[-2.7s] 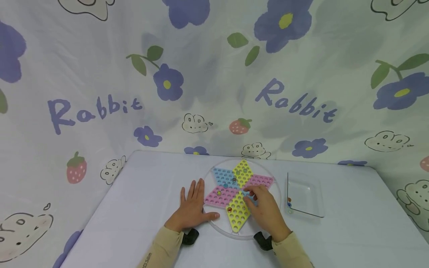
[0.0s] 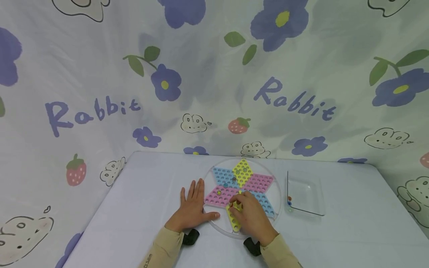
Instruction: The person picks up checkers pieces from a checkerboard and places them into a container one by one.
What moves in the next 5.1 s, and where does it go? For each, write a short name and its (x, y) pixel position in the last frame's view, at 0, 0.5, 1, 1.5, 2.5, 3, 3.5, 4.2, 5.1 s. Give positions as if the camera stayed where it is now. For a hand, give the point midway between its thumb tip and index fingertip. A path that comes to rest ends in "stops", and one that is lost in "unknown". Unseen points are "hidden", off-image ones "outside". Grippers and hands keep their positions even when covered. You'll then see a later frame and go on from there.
red glass marble: (231, 205) (235, 202) (245, 196) (253, 192) (272, 189) (280, 189) (286, 189) (292, 189) hidden
right hand: (223, 208) (227, 205) (237, 199) (245, 194) (264, 192) (274, 191) (280, 191) (285, 191) (283, 188)

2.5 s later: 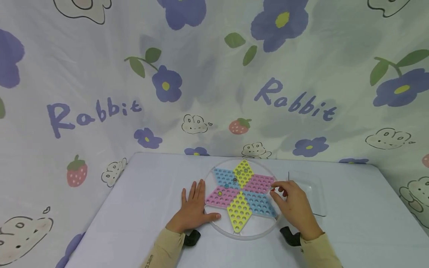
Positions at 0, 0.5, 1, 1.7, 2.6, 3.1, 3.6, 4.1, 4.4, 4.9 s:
red glass marble: (273, 189) (281, 190) (287, 189) (293, 189) hidden hidden (307, 188) stops
right hand: (265, 192) (274, 192) (281, 191) (286, 191) (284, 189) (273, 187) (263, 185) (252, 184) (244, 184) (234, 186)

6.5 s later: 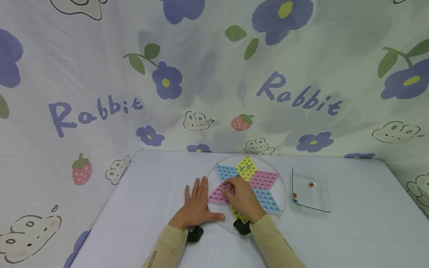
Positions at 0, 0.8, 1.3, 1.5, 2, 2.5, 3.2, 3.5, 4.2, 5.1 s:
yellow glass marble: (223, 191) (223, 190) (223, 190) (223, 190) (223, 189) (224, 188) (229, 185) (233, 184) (244, 182) (260, 182)
right hand: (216, 189) (214, 191) (214, 192) (215, 192) (215, 191) (216, 190) (221, 187) (225, 187) (235, 185) (251, 184)

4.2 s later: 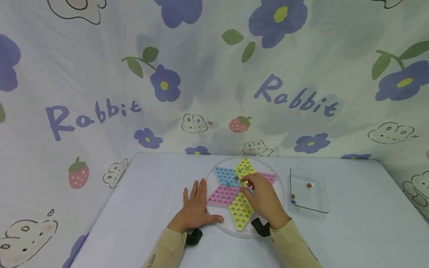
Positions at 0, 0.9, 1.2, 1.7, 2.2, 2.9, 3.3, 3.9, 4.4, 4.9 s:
yellow glass marble: (242, 184) (258, 183) (263, 184) (273, 184) (281, 185) (291, 189) (295, 190) (297, 192) hidden hidden
right hand: (234, 187) (249, 186) (255, 186) (265, 187) (274, 188) (285, 191) (289, 191) (290, 194) (289, 192) (280, 186)

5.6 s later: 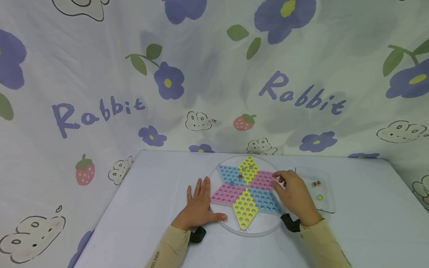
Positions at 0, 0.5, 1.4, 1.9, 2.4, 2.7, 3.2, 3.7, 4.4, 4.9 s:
right hand: (266, 181) (253, 180) (236, 178) (229, 179) (224, 181) (223, 182) (223, 184) (224, 185) stops

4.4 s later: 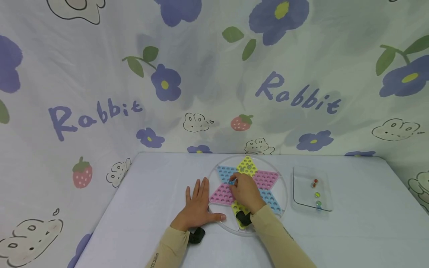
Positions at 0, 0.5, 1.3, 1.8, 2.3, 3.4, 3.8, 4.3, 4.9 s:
light blue glass marble: (231, 182) (233, 182) (242, 181) (247, 181) (255, 183) (279, 183) (286, 183) (294, 186) (298, 189)
right hand: (222, 184) (225, 184) (233, 184) (240, 183) (247, 185) (272, 185) (280, 185) (287, 188) (291, 191)

